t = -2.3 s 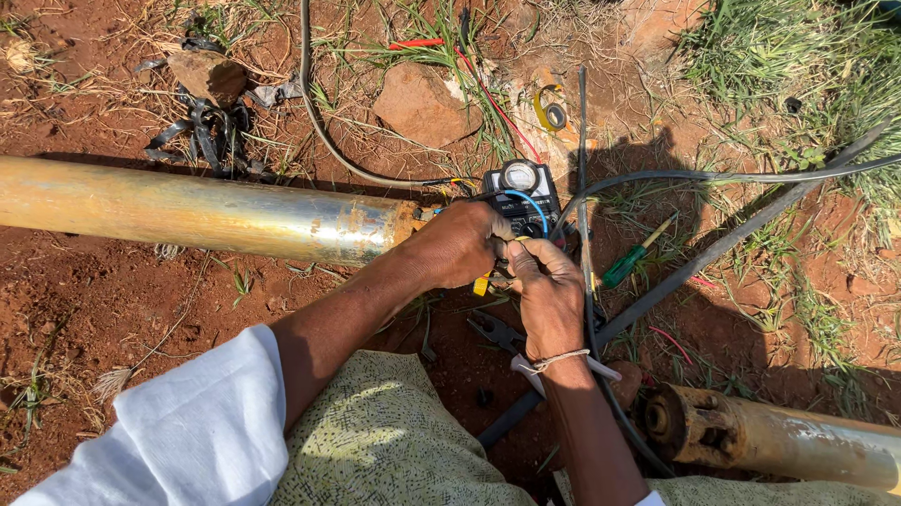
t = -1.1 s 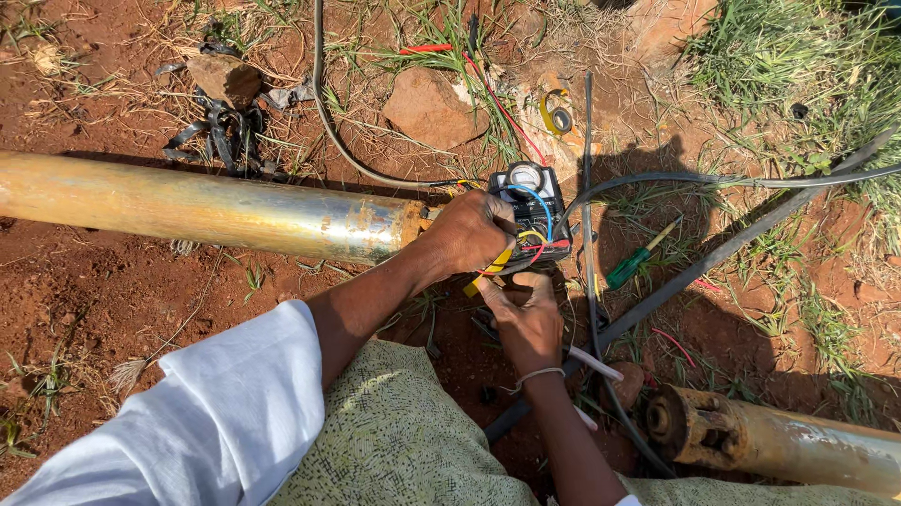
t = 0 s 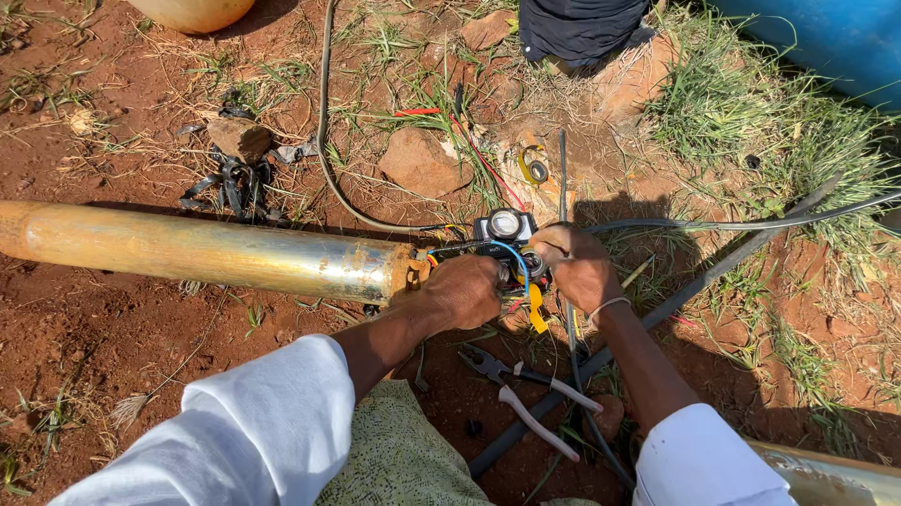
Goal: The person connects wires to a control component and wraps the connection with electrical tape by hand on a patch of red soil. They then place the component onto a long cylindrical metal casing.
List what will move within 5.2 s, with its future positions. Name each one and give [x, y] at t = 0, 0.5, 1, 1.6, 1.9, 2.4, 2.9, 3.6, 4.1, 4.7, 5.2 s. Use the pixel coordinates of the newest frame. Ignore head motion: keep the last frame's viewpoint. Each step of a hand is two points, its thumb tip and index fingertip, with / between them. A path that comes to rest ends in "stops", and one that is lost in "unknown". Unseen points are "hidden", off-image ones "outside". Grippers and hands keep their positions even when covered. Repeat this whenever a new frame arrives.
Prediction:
black electrical tape roll: [504, 224] [508, 223] [559, 207] [485, 279] [481, 288] [480, 294] [503, 247] [494, 243] [457, 253] [454, 252] [450, 256]
grey cable with coloured wire ends: [521, 267] [524, 266] [521, 261] [522, 253] [519, 255] [524, 258] [479, 259] [492, 240] [509, 241] stops
left hand: [493, 300]/[484, 294] [481, 288]/[501, 275] [460, 256]/[477, 246] [462, 258]/[470, 249] [473, 266]/[484, 262] [476, 275]/[478, 272] [444, 267]/[453, 258] [449, 255]/[454, 255] [458, 248]/[466, 239] [455, 243]/[464, 242] [454, 243]/[457, 245]
right hand: [539, 250]/[535, 245] [520, 235]/[523, 225] [582, 211]/[570, 214] [500, 308]/[498, 294] [501, 314]/[498, 297] [478, 312]/[476, 302] [499, 276]/[515, 257] [503, 272]/[512, 257] [463, 275]/[462, 264] [461, 273]/[460, 263] [454, 280]/[466, 274]

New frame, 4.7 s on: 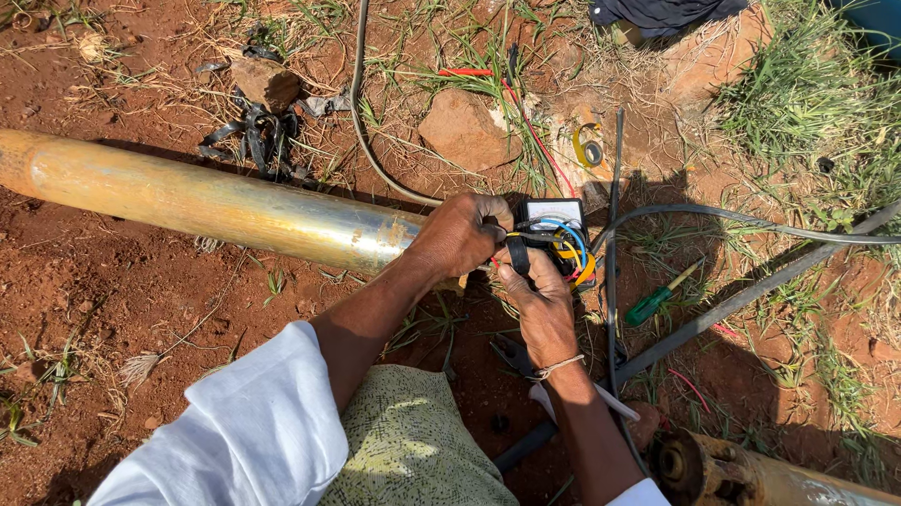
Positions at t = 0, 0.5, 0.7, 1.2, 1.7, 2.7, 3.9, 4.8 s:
black electrical tape roll: [517, 254] [515, 261] [520, 257] [513, 207] [517, 211] [520, 221] [518, 259] [536, 210]
grey cable with coloured wire ends: [558, 239] [557, 242] [560, 240] [507, 253] [506, 247] [523, 237] [495, 254] [511, 241]
left hand: [497, 235]/[506, 235] [497, 235]/[499, 237] [499, 240]/[499, 240] [504, 240]/[499, 242] [490, 240]/[496, 207] [481, 228]/[495, 221] [499, 232]/[503, 239] [506, 243]/[503, 235]
right hand: [501, 268]/[500, 257] [495, 276]/[507, 271] [500, 282]/[503, 260] [507, 238]/[517, 211] [507, 219]/[529, 197] [525, 248]/[526, 189] [511, 296]/[516, 234] [513, 216]/[555, 227]

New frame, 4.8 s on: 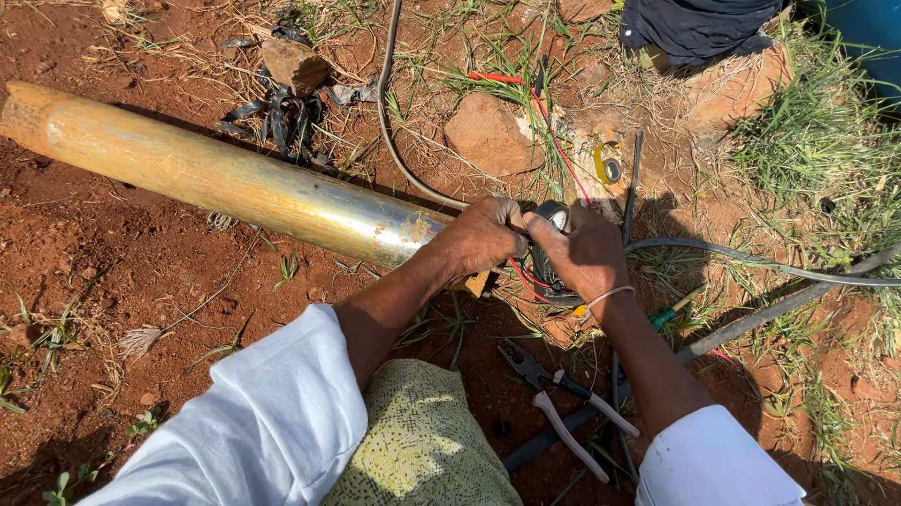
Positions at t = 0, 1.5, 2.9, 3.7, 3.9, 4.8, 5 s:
black electrical tape roll: [550, 218] [548, 220] [522, 247] [534, 253] [540, 245] [554, 224] [538, 254]
grey cable with coloured wire ends: [524, 246] [514, 256] [544, 253] [531, 235] [531, 230] [526, 240] [525, 237]
left hand: [519, 247]/[516, 239] [518, 232]/[518, 239] [503, 234]/[519, 241] [509, 241]/[527, 211] [509, 234]/[533, 221] [526, 253]/[526, 245] [528, 245]/[534, 232]
right hand: [528, 221]/[566, 236] [516, 247]/[553, 191] [506, 275]/[524, 240] [537, 224]/[547, 221] [516, 258]/[538, 218] [535, 221]/[547, 203] [534, 222]/[536, 227]

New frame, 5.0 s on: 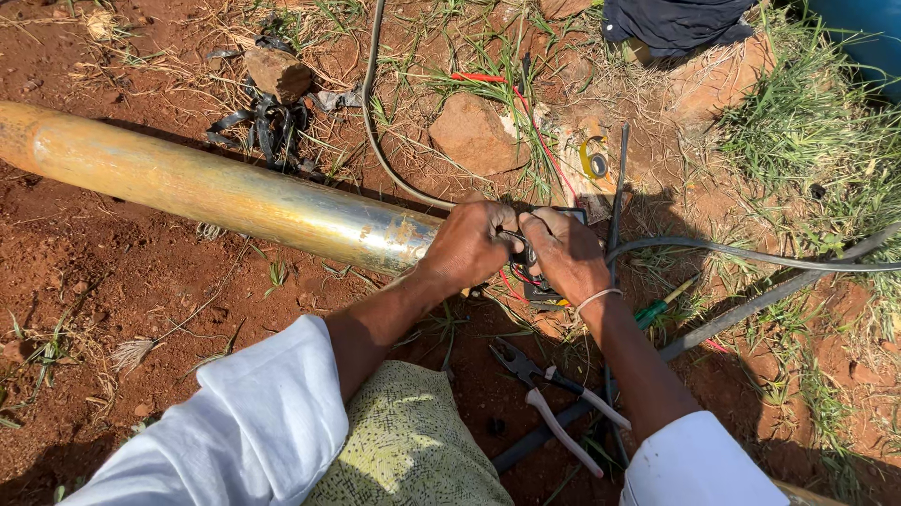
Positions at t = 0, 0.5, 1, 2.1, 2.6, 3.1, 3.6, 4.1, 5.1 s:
black electrical tape roll: [527, 253] [514, 258] [548, 216] [535, 241] [523, 261] [525, 264] [548, 213] [527, 263] [551, 222]
grey cable with coloured wire ends: [512, 236] [532, 249] [507, 254] [504, 252] [505, 240] [544, 265] [514, 258] [516, 243] [514, 241]
left hand: [515, 244]/[520, 232] [495, 231]/[514, 230] [512, 243]/[513, 252] [508, 237]/[514, 245] [513, 252]/[514, 254] [508, 235]/[515, 240] [513, 254]/[502, 260] [503, 250]/[517, 240] [519, 261]/[527, 251]
right hand: [521, 221]/[524, 226] [507, 272]/[518, 259] [519, 229]/[550, 190] [506, 261]/[537, 206] [517, 229]/[527, 256] [506, 294]/[512, 250] [522, 234]/[545, 189] [524, 224]/[529, 235] [526, 225]/[543, 196]

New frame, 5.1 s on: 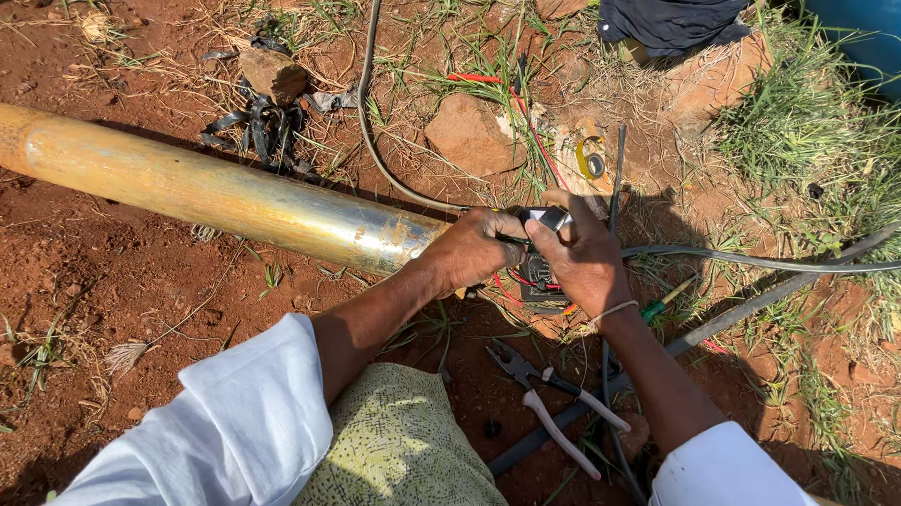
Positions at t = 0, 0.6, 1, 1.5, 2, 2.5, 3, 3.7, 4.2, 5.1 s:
black electrical tape roll: [552, 221] [521, 267] [533, 258] [542, 244] [521, 274] [550, 244] [525, 271] [545, 255] [550, 230] [559, 236]
grey cable with coloured wire ends: [515, 240] [533, 247] [551, 259] [517, 244] [536, 245] [516, 264] [519, 252] [514, 260] [523, 251] [518, 263]
left hand: [520, 261]/[528, 251] [492, 244]/[527, 235] [503, 241]/[518, 252] [530, 258]/[539, 249] [499, 248]/[519, 245] [522, 244]/[530, 259] [507, 258]/[520, 252] [517, 244]/[523, 250] [527, 265]/[528, 257] [528, 247]/[528, 256]
right hand: [527, 224]/[544, 194] [539, 233]/[529, 244] [509, 274]/[538, 224] [531, 227]/[533, 240] [535, 254]/[529, 245] [529, 263]/[566, 204] [531, 236]/[527, 248] [516, 282]/[535, 236] [530, 232]/[536, 218] [527, 257]/[564, 204]

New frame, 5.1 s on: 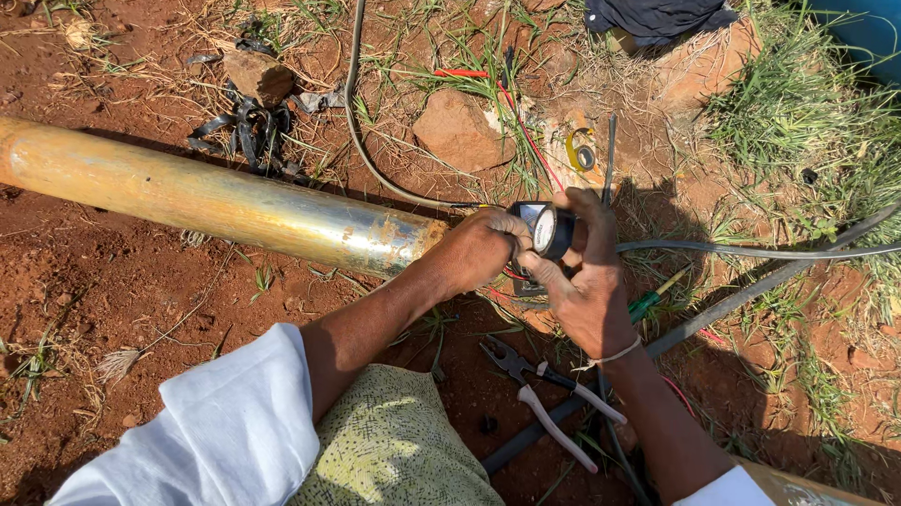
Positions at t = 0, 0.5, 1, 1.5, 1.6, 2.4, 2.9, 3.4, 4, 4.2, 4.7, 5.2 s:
black electrical tape roll: [552, 232] [520, 269] [540, 251] [550, 234] [527, 266] [543, 259] [530, 272] [522, 270] [522, 275] [540, 253] [551, 228] [557, 236]
grey cable with coloured wire ends: [514, 260] [521, 247] [515, 257] [519, 248] [519, 245] [510, 262] [523, 249] [545, 269] [549, 270] [554, 279] [529, 264] [550, 289]
left hand: [523, 244]/[524, 252] [501, 256]/[531, 239] [503, 240]/[514, 247] [531, 266]/[539, 252] [525, 260]/[538, 246] [518, 244]/[520, 255] [520, 259]/[530, 248] [519, 236]/[526, 237] [515, 252]/[522, 247] [515, 265]/[529, 245] [513, 257]/[529, 261] [532, 298]/[527, 292]
right hand: [520, 254]/[557, 200] [530, 227]/[523, 248] [513, 284]/[516, 239] [535, 228]/[537, 212] [537, 227]/[530, 233] [516, 281]/[537, 240] [539, 232]/[532, 230] [536, 286]/[527, 244] [547, 240]/[529, 251] [534, 285]/[520, 261] [541, 237]/[541, 250] [564, 226]/[567, 228]

